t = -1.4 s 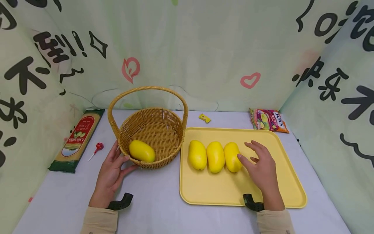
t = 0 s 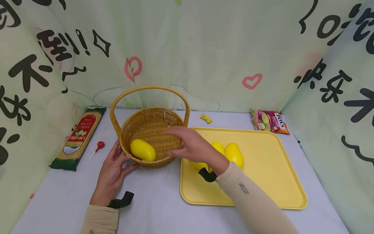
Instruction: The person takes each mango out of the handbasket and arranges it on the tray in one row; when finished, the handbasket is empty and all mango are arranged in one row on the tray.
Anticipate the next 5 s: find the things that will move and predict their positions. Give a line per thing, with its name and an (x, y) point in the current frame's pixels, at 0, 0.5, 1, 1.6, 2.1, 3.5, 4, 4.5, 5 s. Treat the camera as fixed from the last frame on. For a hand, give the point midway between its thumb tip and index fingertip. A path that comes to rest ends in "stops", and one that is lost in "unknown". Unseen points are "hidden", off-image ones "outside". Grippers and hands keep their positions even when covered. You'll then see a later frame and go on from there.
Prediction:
yellow mango: (143, 150) (143, 150) (143, 150) (144, 153) (145, 153) (152, 149) (159, 143) (167, 138) (185, 140)
right hand: (171, 143) (153, 147) (146, 149) (141, 152) (142, 153) (150, 150) (156, 144) (165, 137) (185, 141)

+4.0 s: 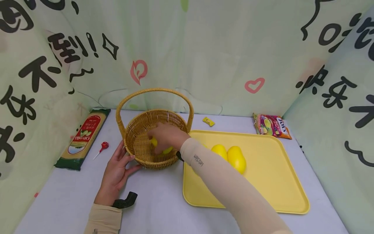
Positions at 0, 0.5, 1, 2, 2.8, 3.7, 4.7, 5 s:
yellow mango: (162, 144) (171, 139) (188, 142) (246, 156) (261, 160) stops
right hand: (159, 145) (168, 138) (189, 143) (248, 151) (265, 152) (258, 156) stops

